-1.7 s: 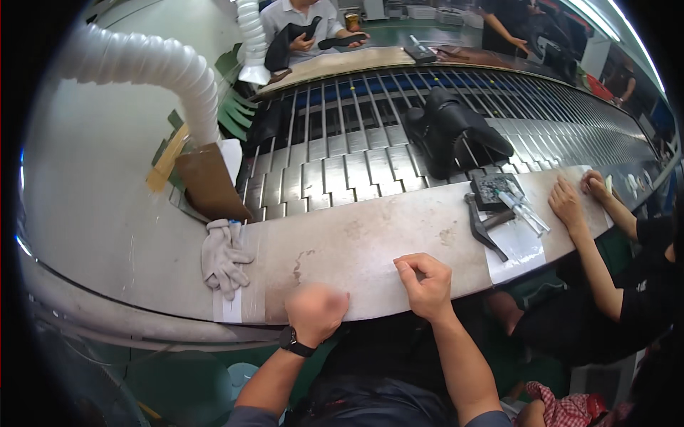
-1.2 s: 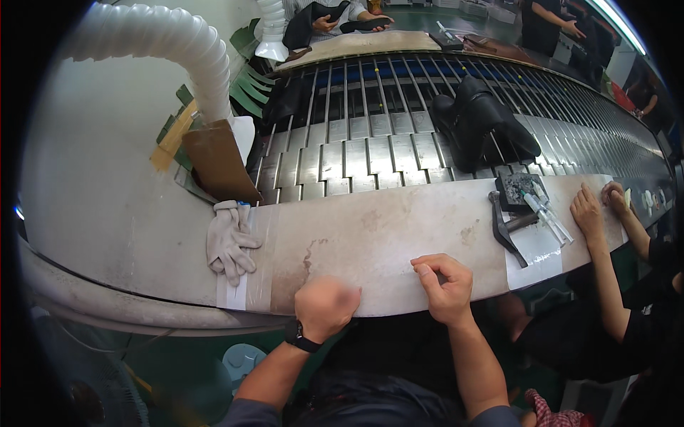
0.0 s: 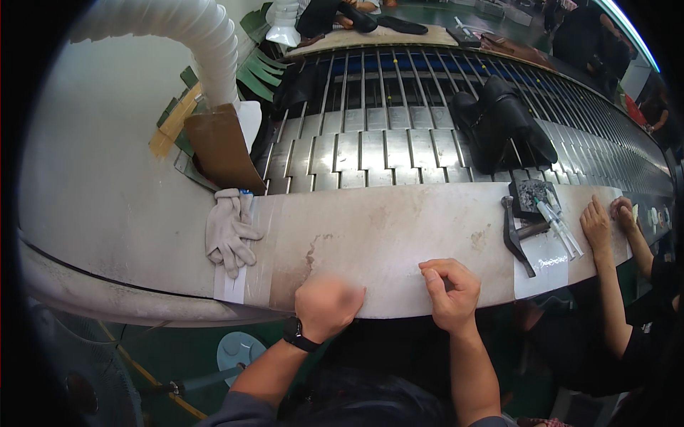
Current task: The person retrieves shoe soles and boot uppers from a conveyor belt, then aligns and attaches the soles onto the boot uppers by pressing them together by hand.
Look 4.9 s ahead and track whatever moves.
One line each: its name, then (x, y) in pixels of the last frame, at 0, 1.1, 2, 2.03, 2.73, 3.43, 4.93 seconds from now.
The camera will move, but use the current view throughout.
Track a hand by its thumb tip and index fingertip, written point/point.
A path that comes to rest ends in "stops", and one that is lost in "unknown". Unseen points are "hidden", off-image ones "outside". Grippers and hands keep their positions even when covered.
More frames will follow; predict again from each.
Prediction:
left hand: (361, 287)/(342, 296) (355, 287)/(338, 297) (348, 289)/(333, 298) (349, 289)/(333, 297) (353, 286)/(335, 296) (350, 287)/(332, 295) (265, 151)/(243, 143)
right hand: (429, 269)/(427, 269) (417, 274)/(434, 292) (402, 278)/(426, 296) (402, 277)/(426, 296) (408, 274)/(430, 293) (403, 275)/(424, 293) (394, 293)/(420, 306)

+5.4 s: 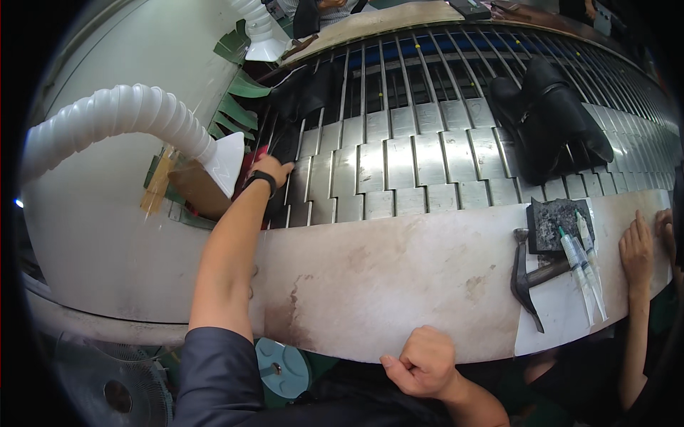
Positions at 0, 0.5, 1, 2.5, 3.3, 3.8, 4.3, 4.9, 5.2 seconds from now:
black rubber sole: (281, 162) (458, 103) stops
tall black zippered boot upper: (305, 91) (305, 91) (301, 89) (439, 33) (400, 157) (404, 151) (441, 144) stops
left hand: (294, 162)/(260, 155) (332, 110)/(301, 111) (284, 91)/(260, 90) (395, 47)/(432, 15) (498, 161)/(516, 138) (475, 182)/(481, 145) (239, 263)/(235, 245) (286, 226)/(285, 202) (303, 113)/(293, 104)
right hand: (384, 352)/(414, 365) (384, 348)/(410, 362) (376, 347)/(404, 362) (374, 333)/(399, 350) (372, 335)/(397, 350) (379, 345)/(404, 362) (380, 389)/(412, 387) (412, 407)/(414, 388) (386, 393)/(411, 383)

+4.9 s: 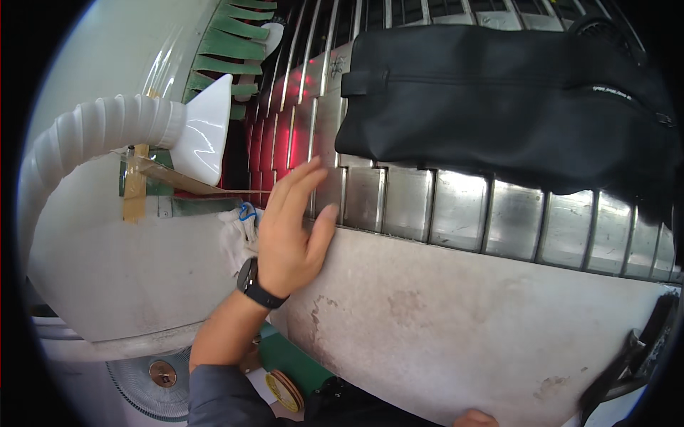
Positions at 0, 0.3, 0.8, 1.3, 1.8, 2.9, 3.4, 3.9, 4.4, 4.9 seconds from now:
tall black zippered boot upper: (271, 37) (271, 37) (283, 40) (296, 35) hidden outside outside outside outside outside
left hand: (324, 202)/(321, 166) (346, 21)/(329, 11) (288, 32)/(261, 26) outside (79, 375)/(55, 279) outside (349, 349)/(386, 351) outside/(321, 386) (355, 418)/(348, 380) outside/(327, 421)
right hand: outside outside (418, 426)/outside (441, 391)/(452, 396) (481, 342)/(449, 310) outside outside outside outside outside/(457, 395)

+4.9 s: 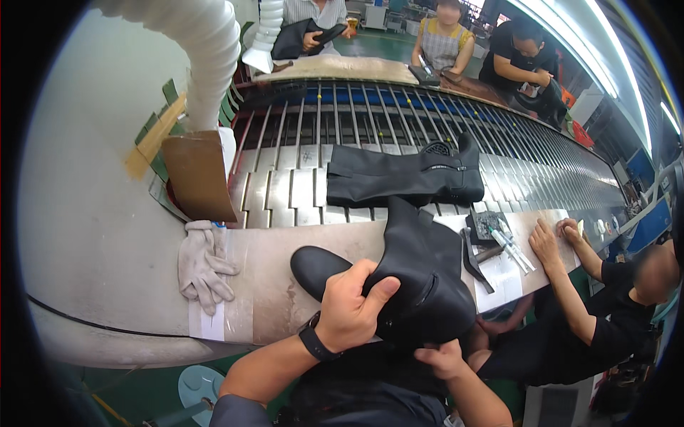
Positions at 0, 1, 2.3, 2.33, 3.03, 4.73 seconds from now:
tall black zippered boot upper: (408, 280) (444, 339) (414, 351) (415, 350) (411, 336) hidden
black rubber sole: hidden (280, 93) (280, 93) (280, 93) (280, 93) (307, 96)
left hand: (401, 283)/(386, 280) (458, 398)/(467, 374) (435, 324)/(429, 288) (437, 325)/(431, 287) (435, 326)/(431, 292) (294, 114)/(294, 104)
right hand: (425, 339)/(413, 309) (467, 370)/(437, 363) (414, 341)/(386, 342) (414, 341)/(386, 342) (404, 328)/(384, 323) (505, 268)/(497, 260)

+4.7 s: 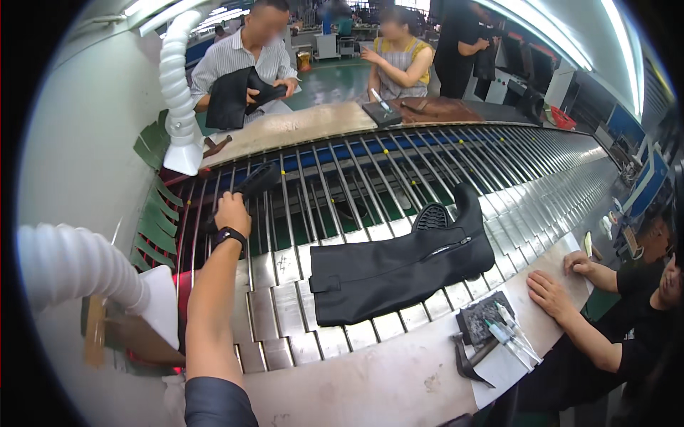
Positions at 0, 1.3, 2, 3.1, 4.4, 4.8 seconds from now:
tall black zippered boot upper: hidden (438, 422) outside (442, 421) outside outside
black rubber sole: (252, 185) (304, 386) (278, 394) outside outside outside
left hand: (244, 207)/(242, 196) (272, 359)/(243, 334) (261, 329)/(244, 330) outside (257, 404)/(265, 366) outside/(314, 381)
right hand: (515, 329)/(505, 320) (545, 311)/(538, 309) (491, 366)/(486, 367) (453, 409)/(419, 422) (467, 425)/outside outside

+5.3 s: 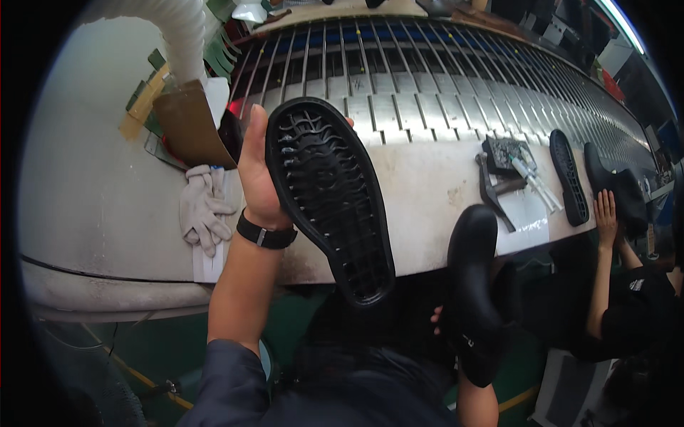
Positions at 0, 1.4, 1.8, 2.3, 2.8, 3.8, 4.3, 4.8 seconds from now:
tall black zippered boot upper: (477, 299) (465, 300) (443, 333) (411, 336) (409, 333) (411, 332) (418, 327) (418, 328)
black rubber sole: (329, 197) (372, 303) (380, 277) (388, 266) (387, 266) (390, 263) (403, 253) (409, 252)
left hand: (246, 107)/(328, 107) (317, 244)/(373, 235) (323, 215)/(394, 208) (334, 248)/(419, 238) (332, 251)/(419, 241) (339, 251)/(420, 237) (389, 275)/(401, 233) (388, 277)/(389, 241)
right hand: (478, 305)/(450, 296) (477, 297)/(434, 306) (453, 311)/(395, 317) (436, 314)/(390, 306) (426, 313)/(389, 329) (427, 312)/(392, 328) (412, 298)/(389, 303) (400, 308)/(391, 311)

